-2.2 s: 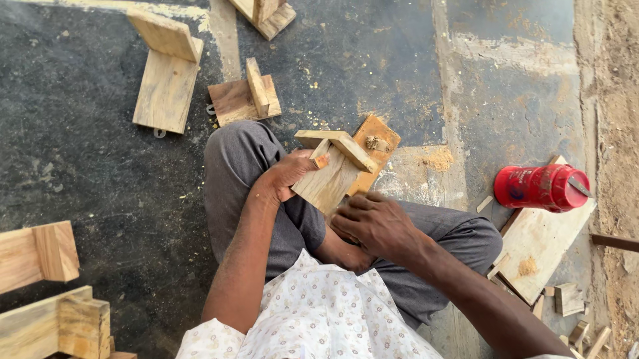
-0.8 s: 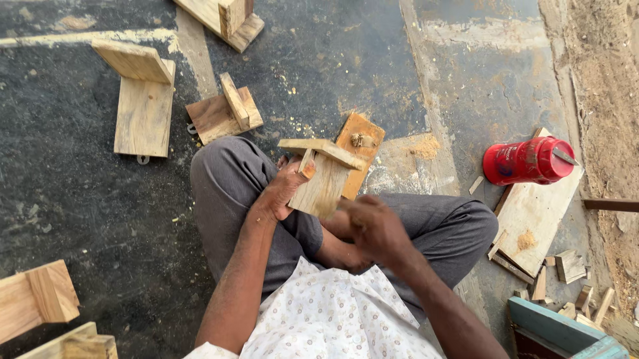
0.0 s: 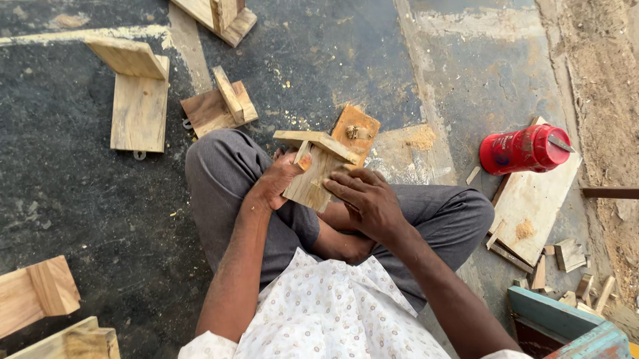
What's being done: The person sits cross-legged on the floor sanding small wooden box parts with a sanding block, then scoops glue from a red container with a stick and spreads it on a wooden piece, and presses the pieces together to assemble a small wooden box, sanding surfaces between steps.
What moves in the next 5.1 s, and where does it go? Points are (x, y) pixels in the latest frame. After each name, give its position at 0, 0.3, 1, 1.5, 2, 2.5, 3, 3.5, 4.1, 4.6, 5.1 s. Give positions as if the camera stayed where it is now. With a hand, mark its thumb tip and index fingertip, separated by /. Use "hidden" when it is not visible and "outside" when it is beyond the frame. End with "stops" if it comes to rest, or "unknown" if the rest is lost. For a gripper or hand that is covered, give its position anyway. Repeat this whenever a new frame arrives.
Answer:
pale wooden shelf with support bracket: (316, 170) (312, 165) (318, 161) (298, 160) (294, 158) (294, 157) (293, 156) (270, 146) (264, 139) (287, 128) (271, 140)
flat rusty metal scraper: (332, 183) (340, 182) (352, 174) (379, 173) (365, 147) (363, 138) (368, 158) (354, 176) stops
red glue container: (519, 151) (519, 151) (519, 151) (519, 151) (519, 151) (519, 151) (519, 151) (520, 155) (494, 164) (451, 173) (465, 181)
round red lid: (554, 146) (554, 146) (554, 146) (554, 146) (554, 146) (554, 146) (554, 146) (560, 150) (521, 166) (475, 173) (497, 207)
thin flat glue stick: (561, 144) (561, 144) (561, 144) (561, 144) (561, 144) (561, 144) (561, 144) hidden hidden hidden (504, 210)
left hand: (308, 156)/(316, 157) (302, 153)/(312, 154) (307, 147)/(315, 151) (282, 148)/(295, 148) (271, 144)/(286, 145) (271, 143)/(286, 144) (271, 144)/(284, 145) (256, 129)/(263, 129) (254, 119)/(258, 120) (276, 113)/(282, 114) (256, 127)/(260, 127)
right hand: (341, 205)/(326, 189) (350, 208)/(332, 191) (365, 185)/(347, 170) (379, 186)/(367, 174) (373, 157)/(362, 155) (369, 146)/(364, 141) (370, 160)/(369, 150) (508, 150)/(565, 143) (482, 165)/(504, 144) (454, 175)/(473, 161) (509, 208)/(504, 208)

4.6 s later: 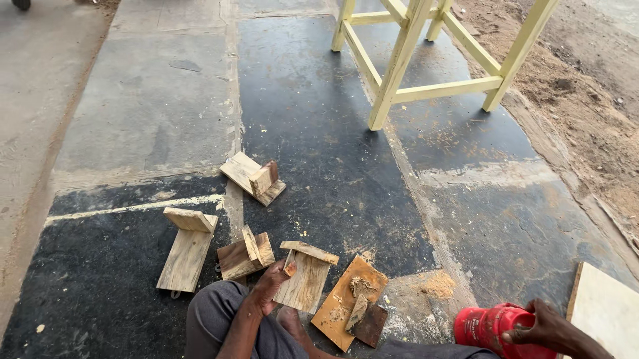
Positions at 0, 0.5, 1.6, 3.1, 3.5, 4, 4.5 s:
pale wooden shelf with support bracket: (305, 276) (293, 286) (301, 279) (273, 285) stops
red glue container: (489, 330) (506, 341) stops
round red lid: (519, 332) outside outside outside stops
thin flat glue stick: hidden outside outside outside (559, 357) (544, 347) outside
left hand: (294, 264)/(303, 263) (280, 275)/(286, 274) (287, 269)/(297, 268) (264, 276)/(271, 266) stops
right hand: (502, 332)/(526, 313) outside outside outside outside outside outside

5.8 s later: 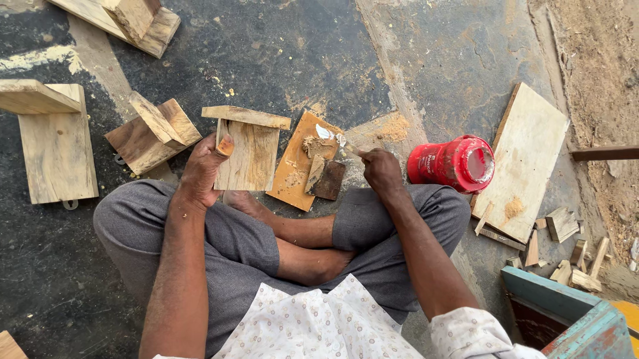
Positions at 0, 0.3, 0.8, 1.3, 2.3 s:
pale wooden shelf with support bracket: (247, 149) (247, 148) (246, 149) (246, 148) (207, 155)
thin flat glue stick: (351, 149) (356, 146) (357, 147) (364, 148) (487, 227)
left hand: (226, 139)/(239, 135) (224, 138)/(239, 131) (225, 138)/(239, 134) (224, 137)/(238, 130) (186, 148)/(190, 142)
right hand: (363, 154)/(359, 152) (374, 157)/(369, 154) (369, 155)/(368, 150) (380, 166)/(381, 155) (488, 242)/(498, 238)

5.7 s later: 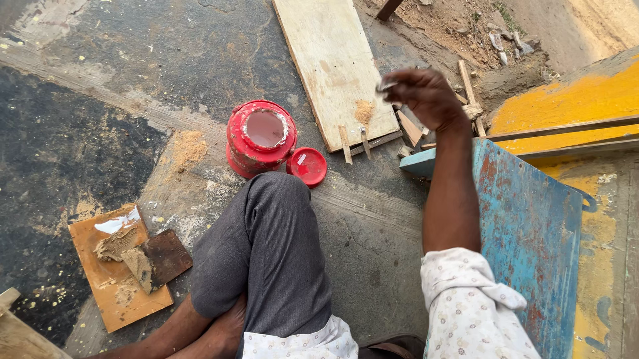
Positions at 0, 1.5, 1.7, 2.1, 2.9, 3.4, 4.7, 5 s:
pale wooden shelf with support bracket: (20, 334) (14, 312) (16, 309) (11, 299) (20, 287) (18, 289) (18, 283) (9, 281)
flat rusty metal scraper: (159, 260) (159, 260) (157, 244) (119, 197) (109, 211) (115, 234) (127, 221) (127, 222)
orange mixing board: (121, 267) (121, 267) (121, 267) (121, 267) (121, 267) (121, 267) (113, 243) (101, 230)
left hand: (1, 353)/(6, 324) outside outside outside outside/(9, 274) outside/(5, 277) outside/(2, 274) outside
right hand: (403, 89)/(402, 76) (188, 219)/(179, 174) (186, 235)/(174, 203) (155, 173)/(149, 172) (140, 183)/(139, 188) (155, 216)/(150, 214) (163, 189)/(155, 194) (156, 194)/(158, 196)

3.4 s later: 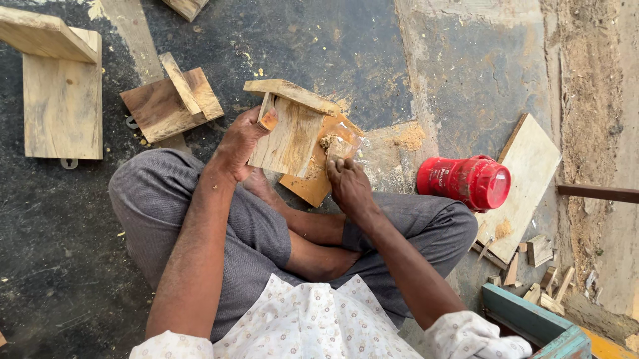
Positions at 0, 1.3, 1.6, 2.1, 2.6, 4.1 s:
pale wooden shelf with support bracket: (290, 128) (291, 124) (287, 118) (284, 119) (288, 122) (312, 125)
flat rusty metal scraper: (339, 153) (339, 150) (343, 152) (344, 165) (374, 177) (303, 121)
orange mixing board: (321, 162) (317, 152) (328, 141) (265, 121) stops
left hand: (273, 114)/(284, 112) (274, 111)/(284, 109) (270, 107)/(278, 103) (261, 104)/(276, 101) (265, 105)/(279, 106) (282, 105)/(322, 109)
right hand: (341, 161)/(335, 156) (353, 151)/(343, 147) (350, 150)/(345, 150) (344, 157)/(342, 156) (367, 173)/(365, 154) (320, 137)/(308, 118)

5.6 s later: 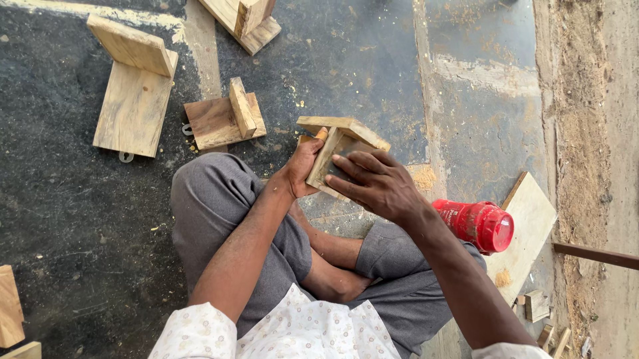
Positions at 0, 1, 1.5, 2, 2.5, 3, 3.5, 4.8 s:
pale wooden shelf with support bracket: (339, 152) (345, 157) (339, 151) (334, 156) (337, 163) (334, 155) (333, 159) (331, 166)
flat rusty metal scraper: (346, 163) (336, 212) (347, 172) (349, 180) (358, 190) (366, 206) (364, 193) (352, 160)
right hand: (351, 196)/(329, 180) (345, 211)/(327, 198) (348, 204)/(329, 191) (354, 209)/(331, 196) (357, 218)/(343, 206) (363, 227)/(350, 208) (372, 210)/(359, 194) (359, 173)/(353, 157)

